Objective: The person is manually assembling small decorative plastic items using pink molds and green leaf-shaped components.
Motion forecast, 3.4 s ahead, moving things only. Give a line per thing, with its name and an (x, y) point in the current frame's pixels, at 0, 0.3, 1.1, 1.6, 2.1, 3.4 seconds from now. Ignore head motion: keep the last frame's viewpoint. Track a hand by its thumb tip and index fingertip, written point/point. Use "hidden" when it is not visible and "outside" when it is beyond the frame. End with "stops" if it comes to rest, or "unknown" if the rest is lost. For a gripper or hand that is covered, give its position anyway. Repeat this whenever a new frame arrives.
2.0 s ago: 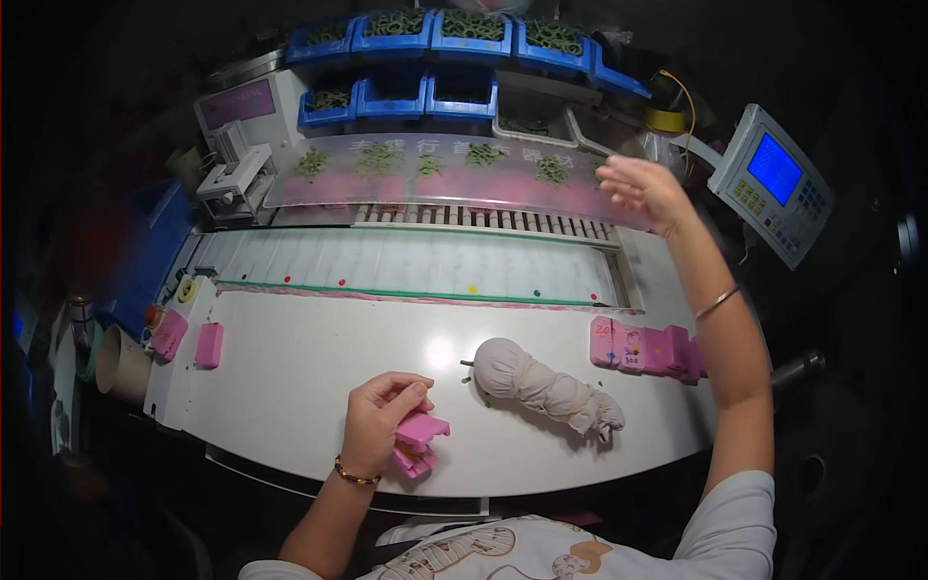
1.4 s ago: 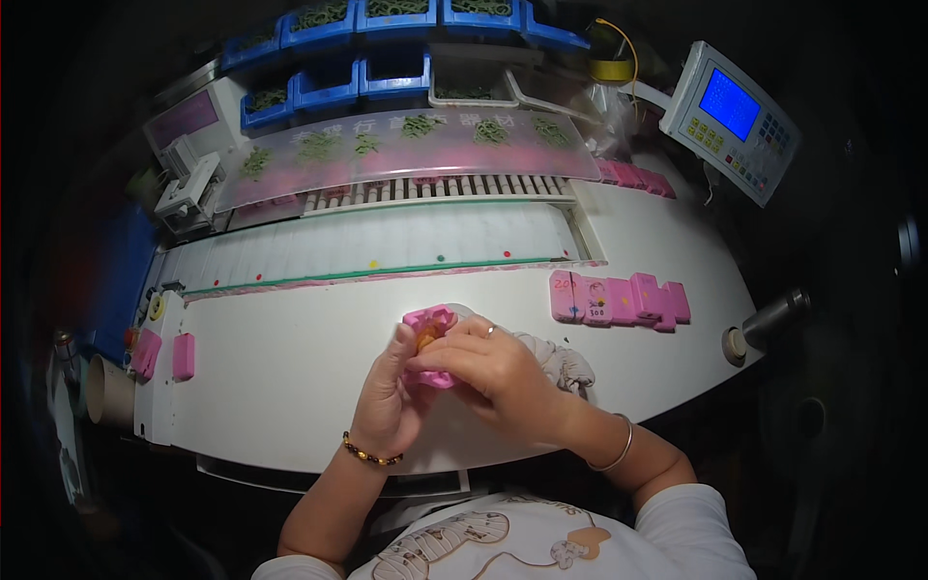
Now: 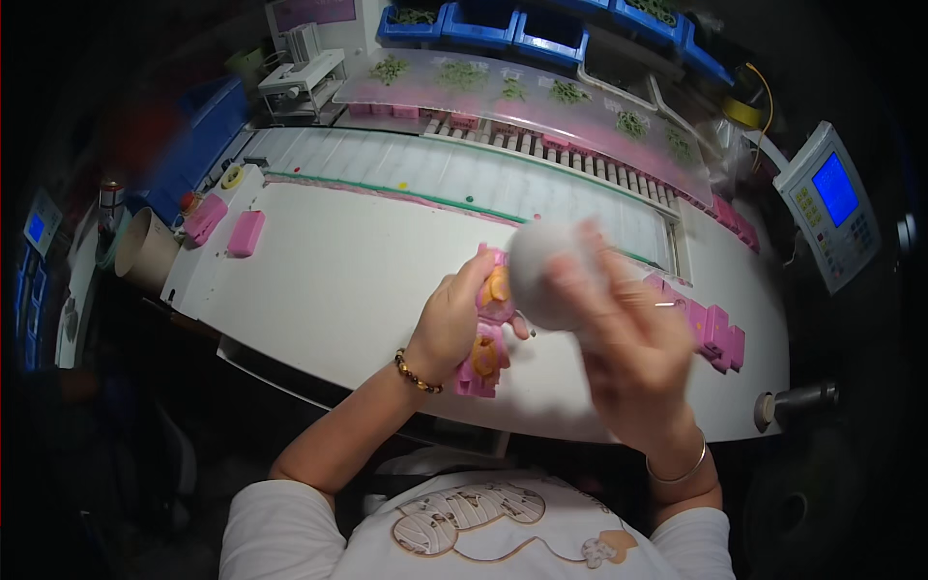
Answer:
tied white cloth powder pouch: (568, 287) (576, 282) (564, 352) (632, 356) stops
pink mold with orange cavity: (489, 322) (480, 316) (440, 291) (552, 305) (599, 314) (416, 144)
left hand: (476, 248)/(520, 293) (467, 245)/(517, 280) (397, 234)/(455, 211) (486, 243)/(529, 265) (543, 340)/(550, 303) (424, 158)/(409, 147)
right hand: (581, 324)/(539, 272) (599, 320)/(574, 256) (591, 385)/(553, 332) (548, 375)/(543, 361) (573, 338)/(584, 323) (568, 330)/(592, 283)

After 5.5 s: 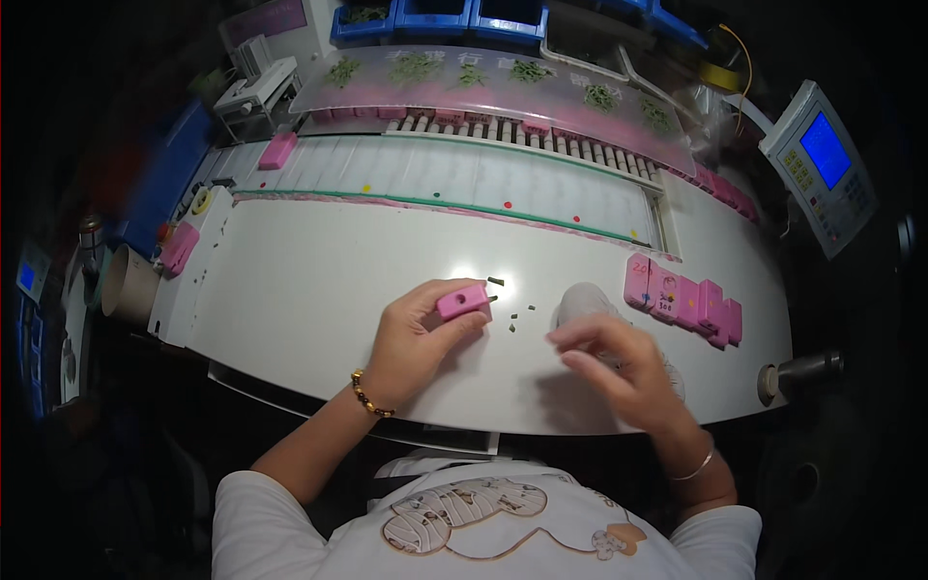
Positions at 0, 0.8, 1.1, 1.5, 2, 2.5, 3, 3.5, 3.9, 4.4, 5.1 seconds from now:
small pink mold with red mark: (463, 302) (502, 358) (486, 349) (475, 337) (491, 364) (475, 383) (501, 386) (504, 355) (471, 388) (452, 397) (472, 298)
green wax ring: hidden hidden (478, 351) (469, 299) (501, 334) (536, 301) (519, 301) (527, 305) (582, 252) (641, 169) hidden
left hand: (478, 321)/(477, 282) (509, 385)/(509, 327) (472, 326)/(490, 312) (434, 246)/(476, 279) (495, 298)/(496, 321) (487, 288)/(513, 309) (517, 324)/(526, 321) (509, 316)/(517, 306) (509, 343)/(511, 341) (493, 351)/(498, 353) (464, 226)/(475, 244)
right hand: (590, 342)/(583, 328) (511, 369)/(514, 372) (508, 370)/(518, 372) (486, 390)/(497, 396) (518, 343)/(525, 321) (556, 331)/(565, 324) (533, 331)/(541, 326) (540, 311)/(541, 303) (588, 241)/(593, 246) (649, 149)/(655, 157) (602, 366)/(585, 287)

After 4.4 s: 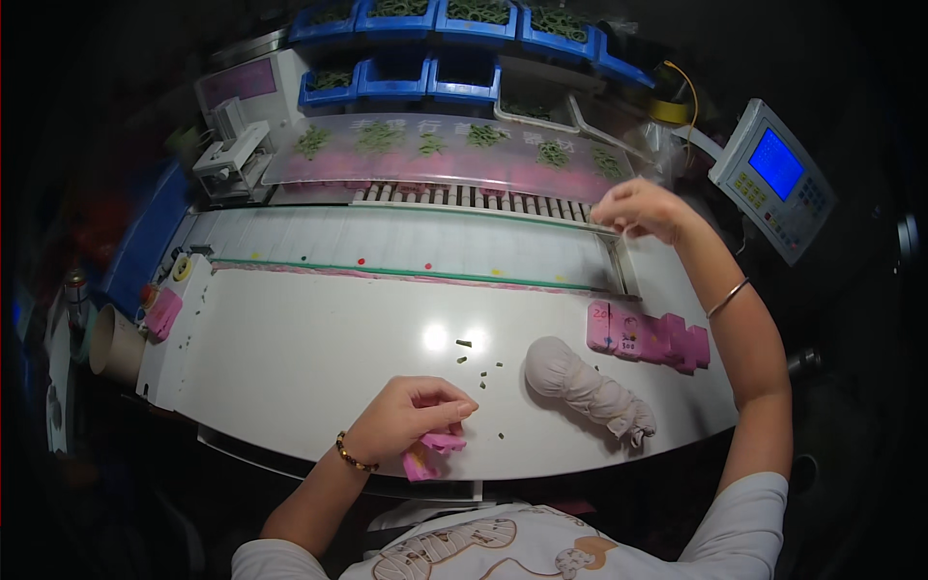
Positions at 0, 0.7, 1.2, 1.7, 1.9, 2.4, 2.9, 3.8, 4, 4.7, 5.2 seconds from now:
tied white cloth powder pouch: (586, 391) (574, 384) (556, 389) (581, 387) (592, 379) (613, 384) stops
small pink mold with red mark: (431, 452) (436, 359) (483, 377) (448, 329) (453, 323) (509, 350) (496, 347) (376, 228) (351, 203) stops
thick pink mold with yellow dot: (674, 339) (674, 339) (674, 339) (674, 339) (674, 339) (674, 339) (674, 339) (672, 338) (656, 335) hidden hidden
pink mold with red number: (600, 326) (600, 326) (600, 326) (600, 326) (600, 326) (600, 326) (600, 326) (599, 326) (580, 323) (328, 298) (328, 298)
pink mold marked 300: (628, 333) (628, 333) (628, 333) (628, 333) (628, 333) (628, 333) (628, 333) (626, 334) (607, 333) (363, 300) (363, 300)
small pink mold with yellow dot: (652, 338) (652, 338) (652, 338) (652, 338) (652, 338) (652, 338) (652, 338) (648, 339) (632, 337) (525, 318) (413, 297)
row of pink molds: (686, 226) (686, 226) (686, 226) (686, 226) (686, 226) (686, 226) (686, 226) (686, 226) (686, 226) (686, 226) (662, 219)
left hand: (466, 408)/(472, 409) (430, 297)/(441, 312) (465, 317)/(485, 310) (437, 293)/(443, 300) (432, 282)/(455, 300) (499, 354)/(492, 331) (490, 342)/(483, 318) (402, 228)/(381, 209) (508, 281)/(498, 268) (617, 246)/(620, 215) (632, 223)/(633, 203)
right hand: (600, 200)/(607, 206) (573, 410)/(547, 341) (549, 396)/(512, 359) (572, 398)/(539, 364) (593, 389)/(568, 348) (521, 369)/(530, 341) (512, 359)/(524, 319) (717, 329)/(713, 339) (699, 324)/(691, 342) (691, 255)/(711, 247) (704, 227)/(708, 224)

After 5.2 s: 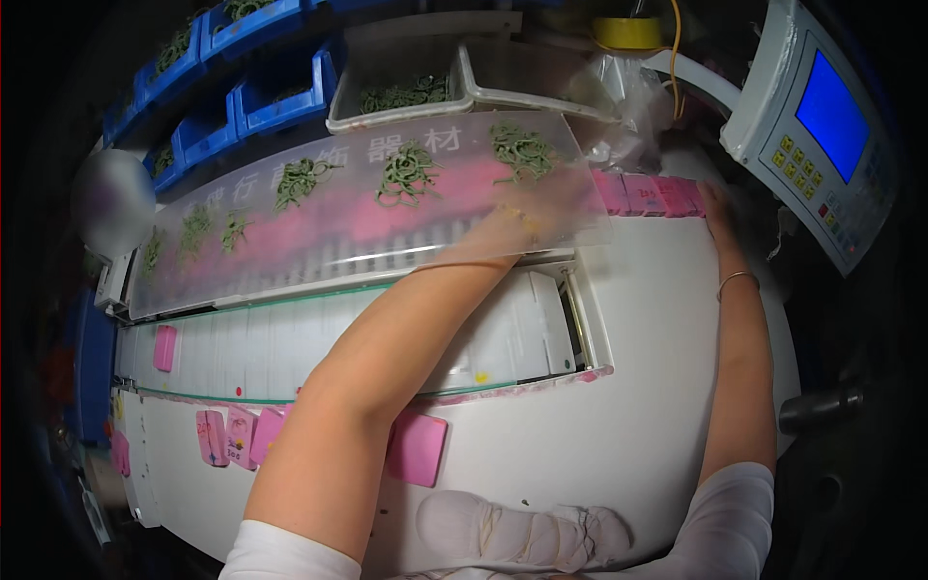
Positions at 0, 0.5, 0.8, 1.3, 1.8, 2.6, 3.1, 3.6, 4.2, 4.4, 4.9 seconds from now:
pink mold with yellow cavity: hidden hidden hidden hidden (391, 435) (346, 537) outside outside (356, 555) (317, 560) (352, 553)
thick pink mold with yellow dot: hidden hidden (297, 439) (297, 439) (263, 455) (215, 477) (224, 471) stops
flat pink mold with yellow dot: hidden hidden hidden hidden (320, 422) (275, 460) (244, 488) stops
plain pink mold: (418, 448) (418, 448) (399, 448) (369, 448) (342, 447) (268, 471) stops
row of pink molds: (638, 196) (665, 249) (674, 327) (642, 353) (596, 500) stops
green wax ring: hidden hidden hidden hidden hidden hidden hidden hidden (325, 547) (298, 540) (336, 558)
left hand: (591, 217)/(588, 183) (631, 293)/(625, 241) (643, 375)/(640, 323) (483, 433)/(477, 358) (320, 431)/(307, 392) (259, 488)/(239, 452) outside/(373, 539) outside/(368, 547) (340, 572)/(316, 515) (250, 521)/(303, 515) (313, 498)/(338, 523)
right hand: (699, 184)/(703, 176) (724, 221)/(722, 216) (746, 279)/(747, 270) (724, 311)/(742, 284) (391, 477)/(386, 396) (377, 557)/(329, 518) outside outside/(357, 576) (390, 574)/(393, 528) outside outside/(322, 568)

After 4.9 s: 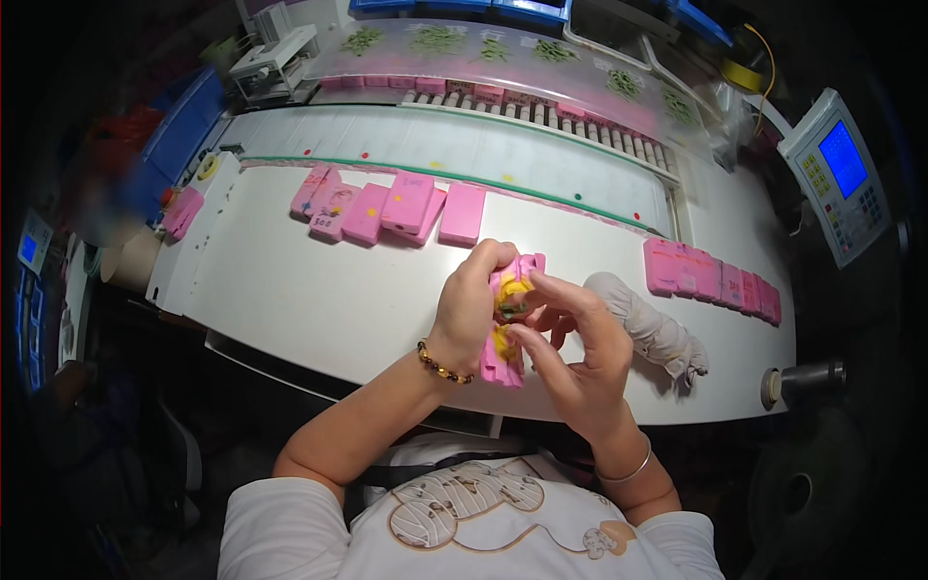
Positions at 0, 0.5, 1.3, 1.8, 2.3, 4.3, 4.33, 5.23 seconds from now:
tied white cloth powder pouch: (648, 328) (648, 328) (648, 328) (648, 328) (648, 328) (584, 320) (582, 318) (665, 311)
pink mold with yellow cavity: (509, 319) (504, 309) (507, 335) (515, 373) (530, 314) (532, 288) (528, 283) (558, 262)
green wax ring: (512, 306) (590, 286) (566, 278) (556, 293) (539, 262) hidden hidden hidden
left hand: (502, 247)/(521, 273) (498, 223)/(521, 268) (531, 285)/(527, 270) (546, 307)/(552, 319) (537, 277)/(537, 264) (506, 221)/(534, 204) (512, 228)/(534, 198) (539, 273)/(524, 233)
right hand: (523, 331)/(540, 279) (582, 290)/(599, 256) (577, 299)/(590, 282) (547, 335)/(556, 323) (577, 292)/(588, 278) (587, 330)/(551, 273) (568, 340)/(526, 290) (559, 290)/(580, 262)

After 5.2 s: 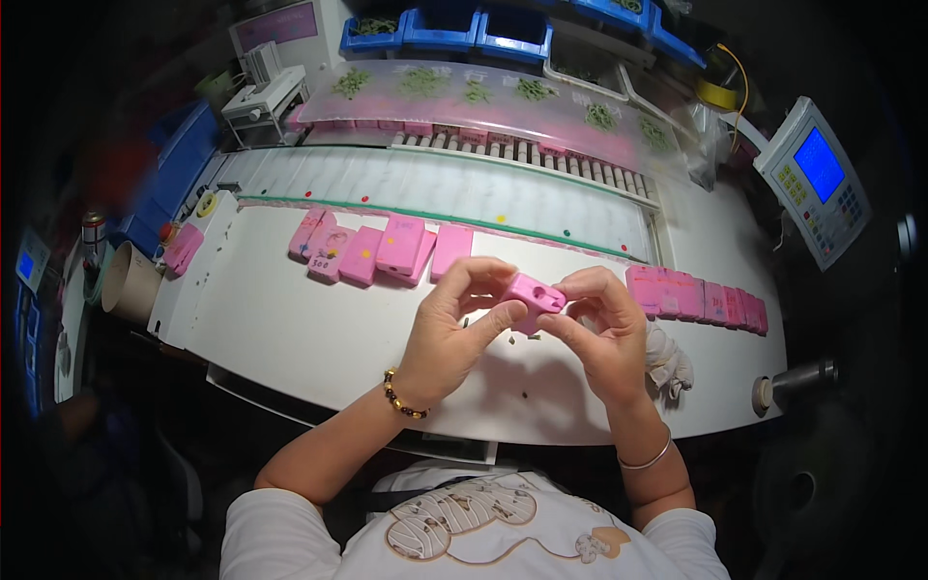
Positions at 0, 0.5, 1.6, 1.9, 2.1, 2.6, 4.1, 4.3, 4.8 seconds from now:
pink mold with yellow cavity: (532, 302) (403, 181) (321, 160) stops
thick pink mold with yellow dot: (400, 244) (400, 244) (503, 312) (502, 347) (504, 320) (519, 337) (494, 393) (501, 389) (504, 343)
green wax ring: hidden hidden hidden hidden (528, 320) hidden (532, 302) stops
left hand: (521, 308)/(507, 271) (411, 201)/(394, 178) (506, 343)/(515, 251) (504, 388)/(530, 287) (500, 363)/(497, 270) (498, 310)/(510, 302) (516, 303)/(535, 321) (520, 317)/(536, 327) (511, 307)/(518, 298)
right hand: (541, 321)/(559, 295) (465, 282)/(491, 222) (494, 348)/(520, 274) (508, 374)/(509, 316) (518, 357)/(514, 301) (523, 329)/(513, 287) (547, 334)/(543, 325) (538, 339)/(545, 330) (550, 313)/(556, 305)

